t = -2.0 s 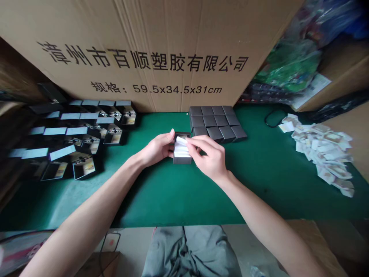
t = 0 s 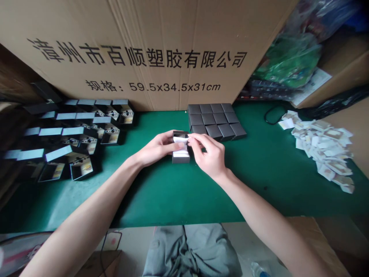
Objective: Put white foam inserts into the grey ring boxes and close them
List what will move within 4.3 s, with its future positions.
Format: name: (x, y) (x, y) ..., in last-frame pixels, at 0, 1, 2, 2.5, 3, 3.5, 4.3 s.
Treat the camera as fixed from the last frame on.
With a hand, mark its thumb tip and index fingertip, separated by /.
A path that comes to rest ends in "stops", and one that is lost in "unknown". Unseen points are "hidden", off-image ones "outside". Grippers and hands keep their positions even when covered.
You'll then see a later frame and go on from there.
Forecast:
left hand: (185, 145)/(188, 136) (181, 137)/(188, 135) (183, 138)/(188, 136) (184, 142)/(185, 140) (186, 144)/(181, 139) (186, 142)/(183, 140) (183, 141)/(181, 141)
right hand: (193, 140)/(187, 139) (189, 142)/(184, 142) (190, 141)/(185, 141) (187, 143)/(182, 138) (186, 143)/(185, 132) (187, 141)/(185, 132) (185, 144)/(182, 139)

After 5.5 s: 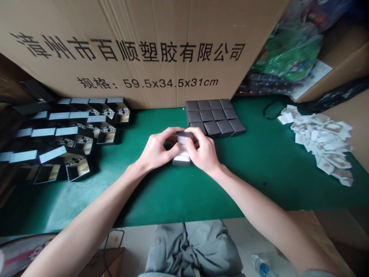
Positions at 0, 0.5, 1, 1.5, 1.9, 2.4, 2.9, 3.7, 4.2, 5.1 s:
grey hinged ring box: (183, 150) (181, 150) (181, 150) (179, 149) (179, 151) (180, 153) (180, 150) (183, 138) (182, 142) (179, 145)
white lid lining insert: (183, 141) (182, 142) (181, 142) (180, 141) (182, 143) hidden hidden (191, 133) (190, 139) (185, 142)
left hand: (181, 145)/(183, 132) (179, 144)/(183, 134) (181, 141)/(183, 133) (174, 137)/(180, 132) (176, 141)/(179, 134) (179, 143)/(181, 137) (184, 140)/(184, 133) (175, 135)/(179, 139) (176, 139)/(179, 144) (179, 145)/(176, 143)
right hand: (187, 138)/(184, 134) (186, 139)/(184, 136) (186, 139)/(183, 135) (184, 144)/(180, 134) (179, 146)/(179, 136) (177, 148)/(182, 141) (182, 142)/(184, 136) (198, 123)/(188, 131) (193, 127)/(180, 137) (185, 138)/(179, 139)

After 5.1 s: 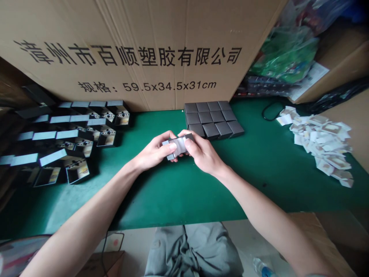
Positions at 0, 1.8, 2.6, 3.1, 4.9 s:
grey hinged ring box: (178, 147) (181, 140) (185, 145) (196, 147) (197, 149)
left hand: (177, 147)/(175, 146) (167, 125)/(177, 141) (180, 135)/(176, 145) (180, 138)/(180, 142) (179, 143)/(181, 143)
right hand: (184, 141)/(178, 141) (176, 151)/(184, 125) (179, 155)/(180, 134) (192, 155)/(189, 140) unknown

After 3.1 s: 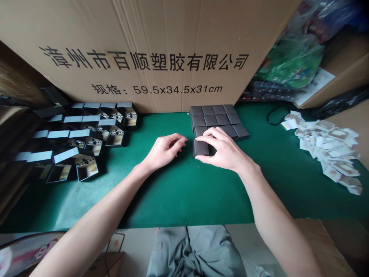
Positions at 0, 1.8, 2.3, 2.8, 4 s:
left hand: (186, 140)/(186, 144) (185, 144)/(187, 145) (184, 148)/(188, 147) (182, 146)/(186, 147) (179, 136)/(181, 144)

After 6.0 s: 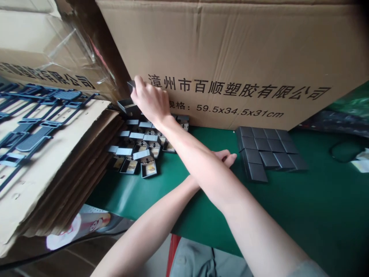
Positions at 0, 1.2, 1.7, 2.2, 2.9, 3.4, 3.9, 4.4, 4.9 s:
grey hinged ring box: (130, 99) (229, 152) (230, 152) (231, 152) (230, 153) (232, 153) (230, 148) (230, 150) (232, 150)
white lid lining insert: hidden hidden hidden (364, 152) (333, 161) (300, 156) (275, 142) (270, 146) (270, 146)
white foam ring insert: hidden hidden hidden hidden (334, 167) (332, 199) (332, 199) (311, 196) (299, 194)
left hand: (237, 157)/(227, 167) (230, 134)/(237, 147) (231, 136)/(237, 145) (232, 136)/(237, 145) (234, 136)/(239, 147) (235, 137)/(240, 148) (227, 129)/(235, 141) (229, 132)/(236, 144) (232, 133)/(238, 146)
right hand: (137, 87)/(136, 86) (359, 147)/(367, 137) (354, 151)/(357, 150) (362, 158)/(363, 150) (327, 167)/(333, 163) (299, 167)/(304, 155) (290, 151)/(278, 141) (303, 149)/(298, 134) (302, 201)/(298, 186)

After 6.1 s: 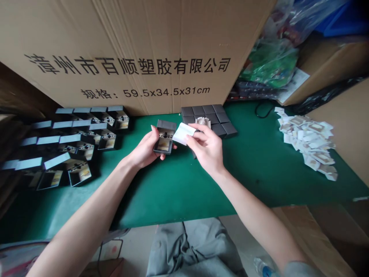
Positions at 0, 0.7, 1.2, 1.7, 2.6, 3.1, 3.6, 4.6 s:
grey hinged ring box: (165, 138) (175, 135) (174, 138) (175, 138) (175, 140) (175, 140) (177, 141) (178, 139)
white foam ring insert: (184, 134) (173, 141) (172, 140) (171, 142) (172, 143) (172, 145) (174, 144) (174, 142)
left hand: (157, 122)/(175, 132) (173, 146)/(178, 129) (173, 150)/(179, 128) (173, 151)/(179, 130) (175, 152)/(181, 134) (177, 150)/(181, 132) (181, 146)/(182, 135) (182, 144)/(181, 134)
right hand: (183, 137)/(187, 127) (178, 142)/(174, 142) (179, 143)/(176, 144) (179, 144)/(175, 145) (179, 146)/(174, 145) (179, 146)/(175, 144) (180, 146)/(174, 144) (182, 144)/(176, 142)

